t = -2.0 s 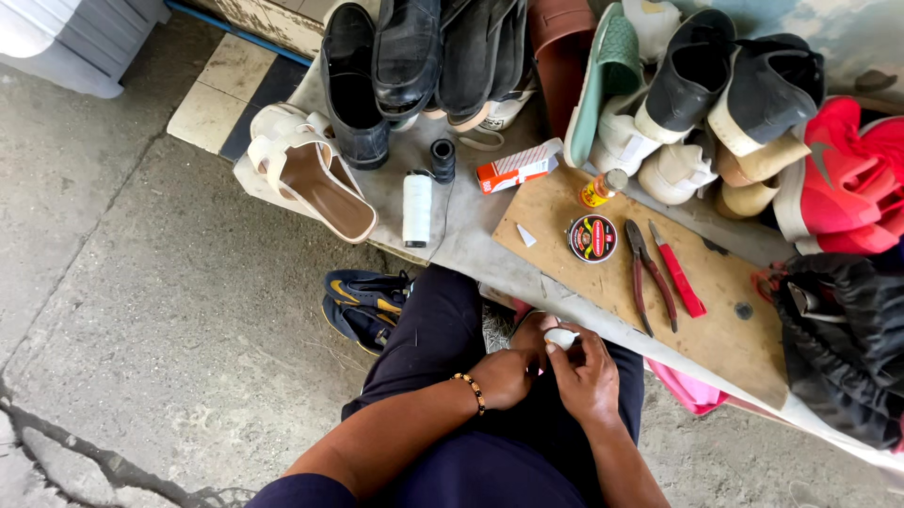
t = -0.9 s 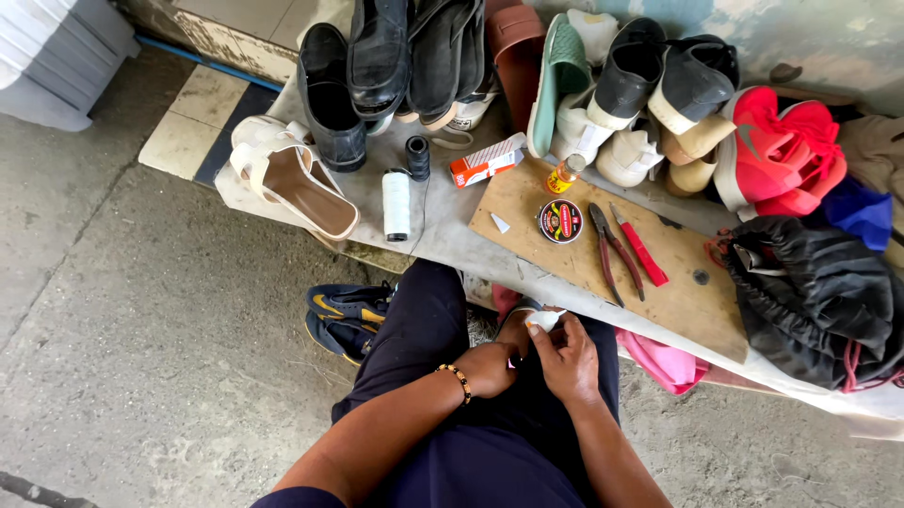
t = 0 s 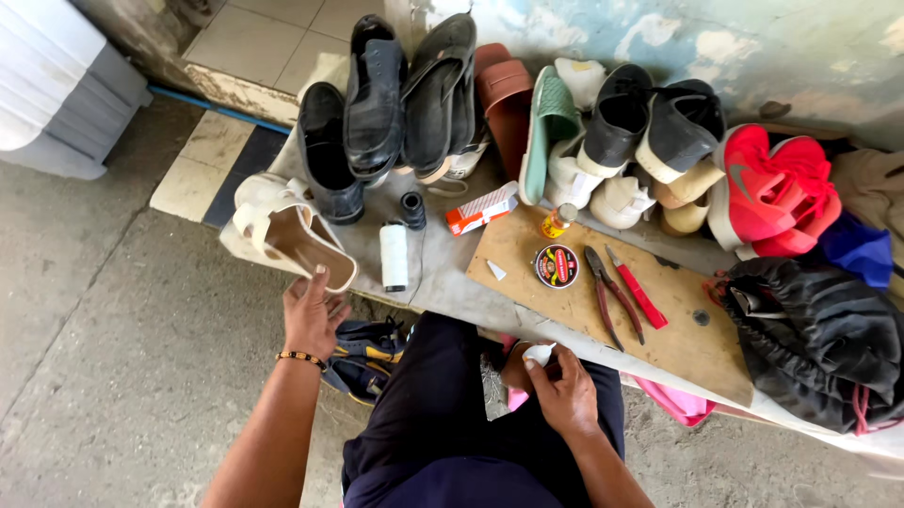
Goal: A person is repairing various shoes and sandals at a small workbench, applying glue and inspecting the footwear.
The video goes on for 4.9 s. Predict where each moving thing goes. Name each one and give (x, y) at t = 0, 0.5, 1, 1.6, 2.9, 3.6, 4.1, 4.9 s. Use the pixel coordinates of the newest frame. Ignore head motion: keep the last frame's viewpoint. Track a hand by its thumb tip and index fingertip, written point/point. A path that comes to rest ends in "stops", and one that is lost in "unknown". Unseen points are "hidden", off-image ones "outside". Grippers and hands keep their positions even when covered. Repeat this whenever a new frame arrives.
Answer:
pair of white sandals: (290, 237) (274, 226) (310, 83) (509, 80) stops
left hand: (323, 267)/(305, 275) (299, 264)/(286, 266) (345, 172)/(321, 123) (491, 166)/(484, 150) (504, 408)/(502, 399) (504, 407)/(501, 397) (430, 390)/(435, 417) (467, 353)/(467, 353)
right hand: (532, 364)/(547, 347) (529, 360)/(542, 343) (528, 359)/(539, 343) (531, 357)/(538, 342) (524, 365)/(533, 345) (525, 357)/(533, 342) stops

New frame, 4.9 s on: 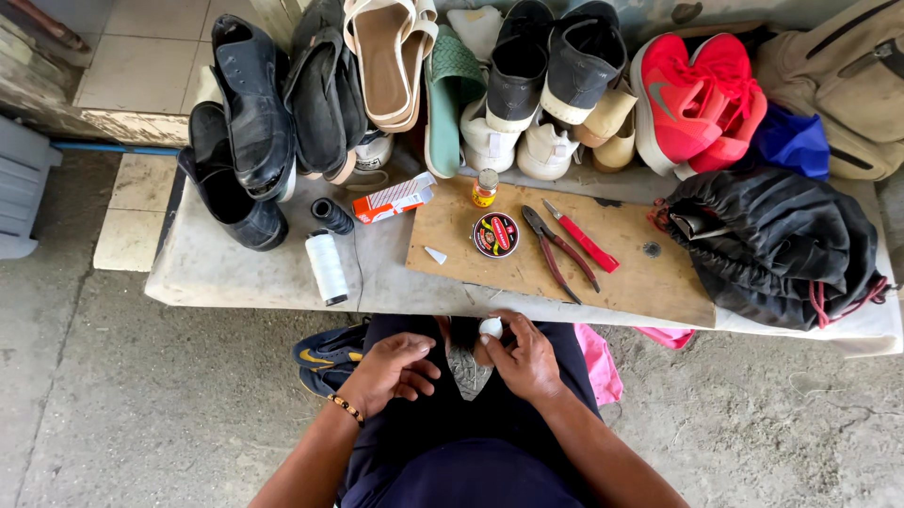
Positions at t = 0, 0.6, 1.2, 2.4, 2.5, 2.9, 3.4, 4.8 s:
black leather shoe: (230, 183) (230, 183) (230, 183) (188, 191) (186, 191) (194, 212) stops
black leather shoe: (254, 109) (254, 109) (254, 109) (254, 109) (254, 109) (243, 116) (201, 70) (183, 135)
left hand: (430, 348)/(434, 346) (434, 334)/(439, 340) (343, 258)/(350, 257) (232, 263)/(202, 253) (234, 269)/(200, 248) (302, 207)/(243, 156) (209, 134)/(182, 78) (188, 216)/(186, 178)

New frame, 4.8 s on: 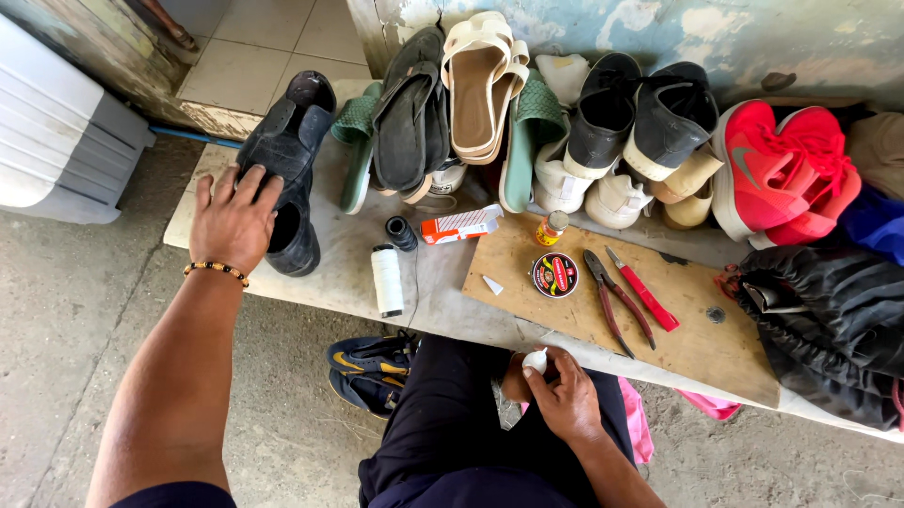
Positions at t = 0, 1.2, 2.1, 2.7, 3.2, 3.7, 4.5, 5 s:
pair of black flip-flops: (410, 113) (416, 107) (416, 110) (422, 133) stops
green slide sandal: (528, 138) (528, 138) (528, 138) (528, 138) (531, 136) (535, 140) (434, 37) (437, 104)
left hand: (271, 213)/(276, 179) (441, 187)/(399, 123) (416, 191)/(405, 132) (415, 199)/(420, 186) (524, 195)/(490, 181) (529, 174)/(517, 187) (415, 89)/(418, 101) (422, 167)/(407, 150)

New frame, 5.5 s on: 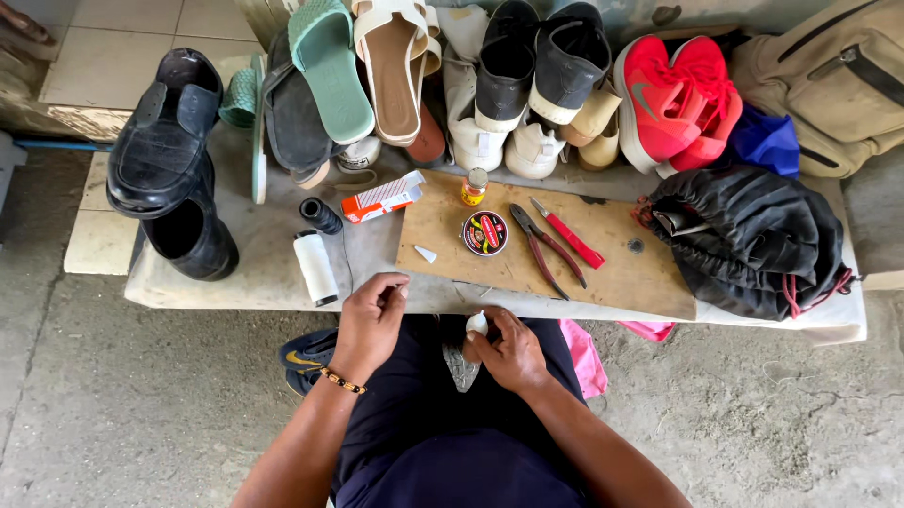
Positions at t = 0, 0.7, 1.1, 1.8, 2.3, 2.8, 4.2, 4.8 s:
white glue bottle: (476, 325) (475, 321) (475, 321) (475, 322) (473, 319) (477, 320) (513, 330) (539, 292)
green slide sandal: (253, 121) (253, 121) (253, 121) (253, 121) (253, 121) (245, 100) (438, 328) (432, 318)
left hand: (402, 291)/(409, 281) (439, 324)/(438, 321) (433, 325)/(433, 327) (434, 326)/(434, 327) (303, 120)/(303, 111) (280, 171)/(254, 160) (428, 375)/(440, 329) (420, 338)/(430, 344)
right hand: (468, 333)/(481, 312) (471, 331)/(481, 309) (472, 331)/(477, 310) (471, 331)/(477, 310) (471, 330)/(476, 309) (473, 330)/(476, 313) (508, 354)/(504, 315) (528, 317)/(528, 282)

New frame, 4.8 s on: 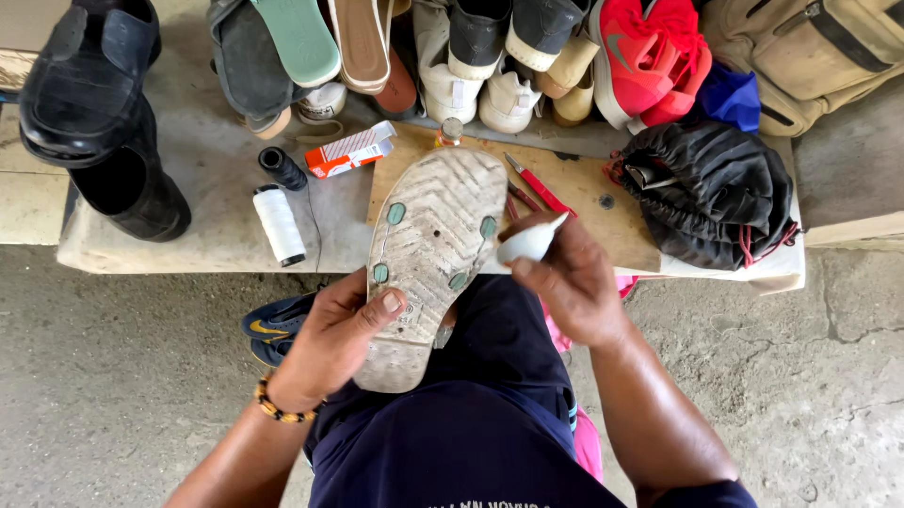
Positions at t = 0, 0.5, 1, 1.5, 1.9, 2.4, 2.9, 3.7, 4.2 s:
white glue bottle: (528, 243) (529, 231) (530, 254) (529, 249) (520, 252) (520, 253) (470, 250) (457, 249) (458, 252)
green slide sandal: (428, 265) (374, 245) (385, 203) (368, 192) (368, 192) (332, 181) (330, 186) stops
left hand: (410, 291)/(419, 298) (340, 263)/(368, 249) (440, 281)/(411, 287) (434, 279)/(389, 294) (433, 270)/(404, 279) (403, 253)/(392, 253) (407, 247)/(397, 243) stops
right hand: (518, 269)/(517, 234) (530, 255)/(512, 234) (531, 271)/(521, 243) (531, 269)/(519, 238) (521, 273)/(510, 245) (509, 267)/(516, 228) (469, 256)/(455, 225) (472, 259)/(449, 225) (477, 260)/(451, 230)

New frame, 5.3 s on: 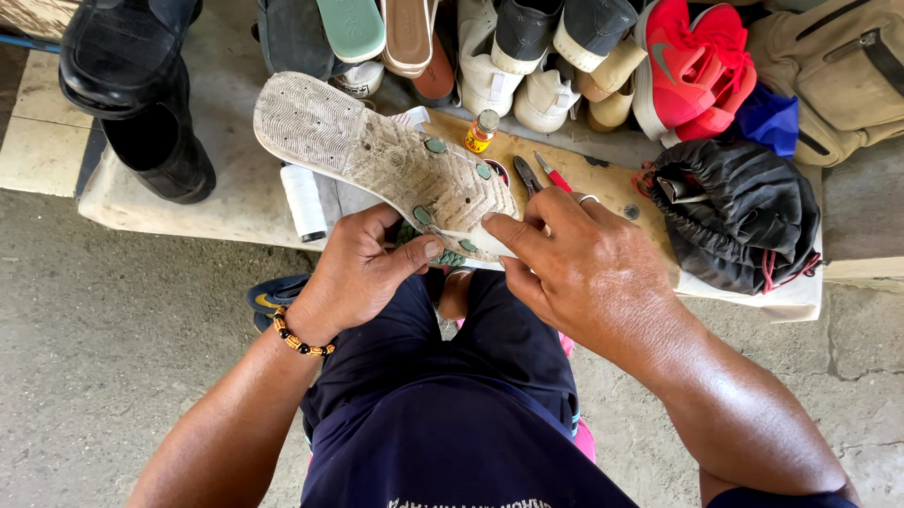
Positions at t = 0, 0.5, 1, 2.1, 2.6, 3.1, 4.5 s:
white glue bottle: (494, 243) (538, 205) (526, 195) (535, 213) (540, 221) (539, 222) (536, 231)
green slide sandal: (387, 167) (403, 182) (418, 192) (419, 191) (426, 193) (424, 194) (431, 211)
left hand: (439, 241)/(432, 241) (433, 250)/(434, 241) (443, 260)/(444, 252) (442, 267)/(442, 263) (423, 260)/(428, 258) (419, 262)/(426, 255) (435, 254)/(446, 265)
right hand: (515, 251)/(492, 218) (528, 225)/(535, 185) (511, 206)/(528, 168) (517, 226)/(537, 193) (520, 232)/(540, 203) (521, 232)/(541, 201) (516, 244)/(536, 211)

